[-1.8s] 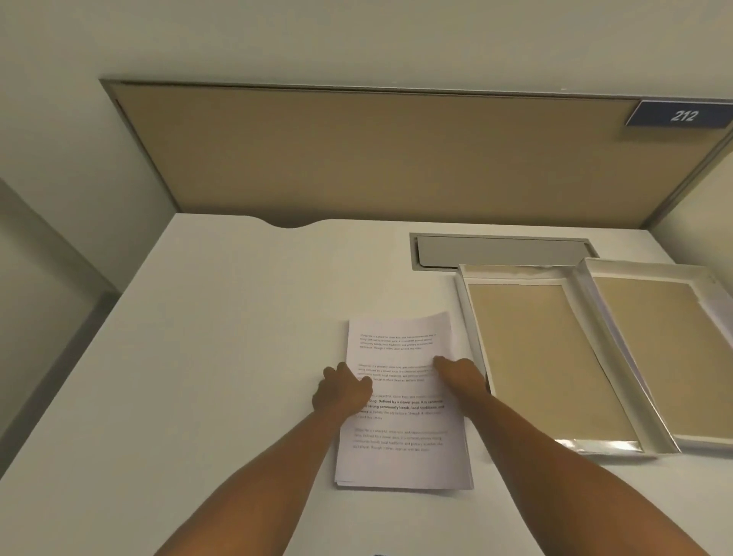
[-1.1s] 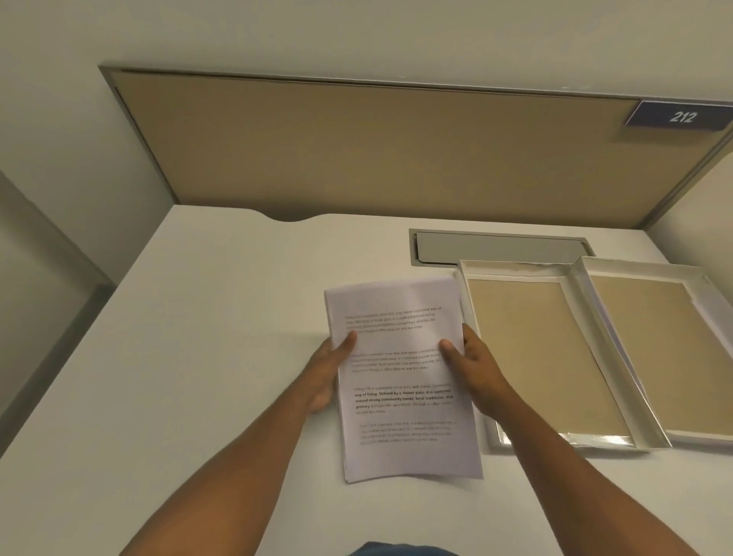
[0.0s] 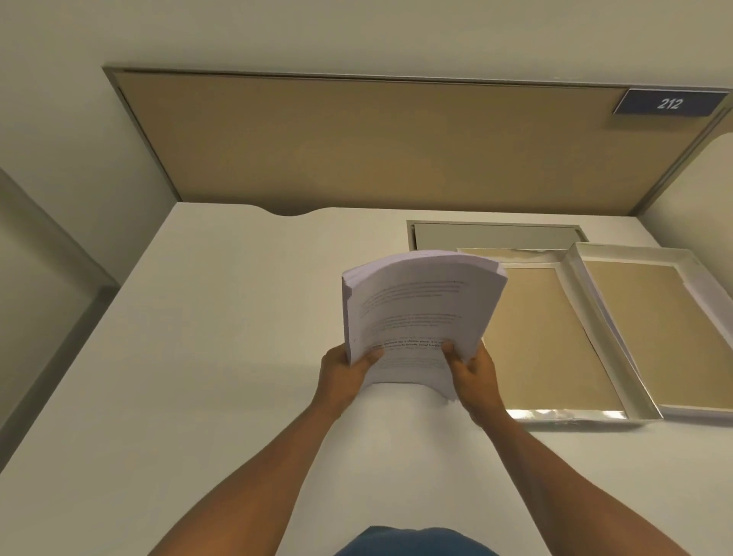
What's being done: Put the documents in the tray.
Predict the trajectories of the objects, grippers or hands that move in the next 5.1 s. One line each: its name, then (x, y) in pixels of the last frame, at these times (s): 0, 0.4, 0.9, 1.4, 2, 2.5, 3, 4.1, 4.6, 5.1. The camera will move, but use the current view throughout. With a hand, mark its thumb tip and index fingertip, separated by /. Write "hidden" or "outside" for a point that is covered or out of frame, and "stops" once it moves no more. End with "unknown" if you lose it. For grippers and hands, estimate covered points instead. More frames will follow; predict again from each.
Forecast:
stack of printed papers: (417, 327) (426, 312) (520, 310) (550, 326) (545, 330) (548, 330) (549, 330) (544, 329) (540, 329) (530, 335)
left hand: (382, 348)/(378, 340) (395, 348)/(392, 334) (496, 351)/(491, 334) (535, 359)/(515, 350) (523, 352)/(494, 342) (512, 359)/(498, 358) (510, 366)/(503, 364) (530, 400)/(485, 356) (506, 287)/(472, 272) (480, 275)/(471, 270)
right hand: (445, 341)/(448, 325) (454, 352)/(454, 336) (559, 345)/(554, 332) (604, 345)/(591, 347) (598, 349)/(592, 350) (597, 342)/(598, 351) (602, 357)/(607, 360) (599, 393)/(609, 378) (584, 293)/(581, 295) (567, 272)/(556, 271)

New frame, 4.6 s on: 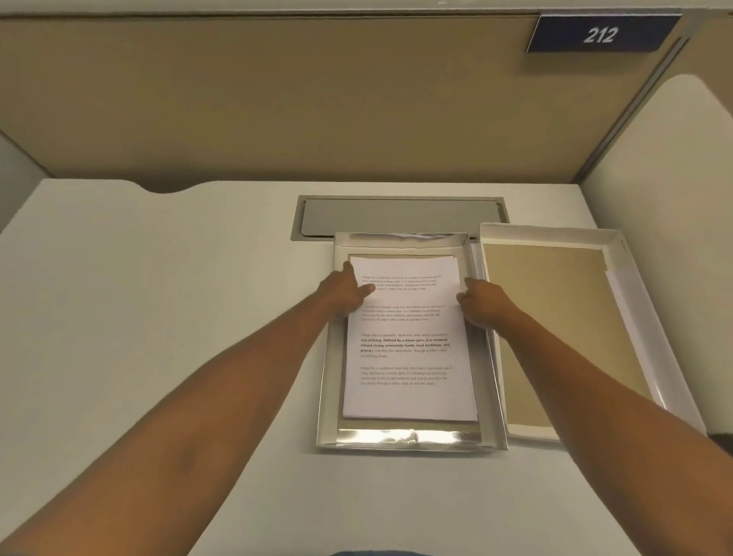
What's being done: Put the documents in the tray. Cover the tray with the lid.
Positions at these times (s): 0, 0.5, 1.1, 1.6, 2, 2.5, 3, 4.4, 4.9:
white box lid with floral patches: (573, 327) (573, 327) (573, 327) (570, 326) (569, 326) (589, 306) (520, 217) (408, 325) (408, 328)
left hand: (373, 285)/(345, 263) (358, 266)/(356, 258) (361, 266)/(353, 262) (366, 286)/(341, 265) (369, 302)/(349, 288) (370, 311)/(355, 294) (381, 309)/(379, 302) (324, 392)/(323, 411) (329, 432)/(321, 433)
right hand: (461, 292)/(466, 292) (458, 263)/(453, 259) (454, 259)/(458, 261) (497, 329)/(504, 330) (499, 363)/(505, 385) (558, 346)/(550, 347) (651, 239)/(612, 246) (505, 409)/(509, 395) (498, 418)/(500, 418)

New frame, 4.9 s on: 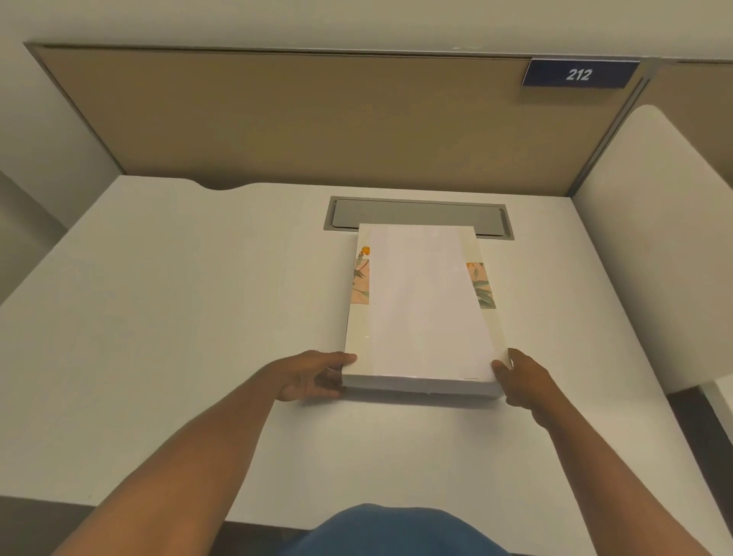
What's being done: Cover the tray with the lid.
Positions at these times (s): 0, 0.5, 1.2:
left hand: (357, 362)/(347, 372) (360, 379)/(350, 390) (360, 330)/(346, 306)
right hand: (497, 359)/(500, 365) (495, 367)/(502, 356) (473, 342)/(478, 323)

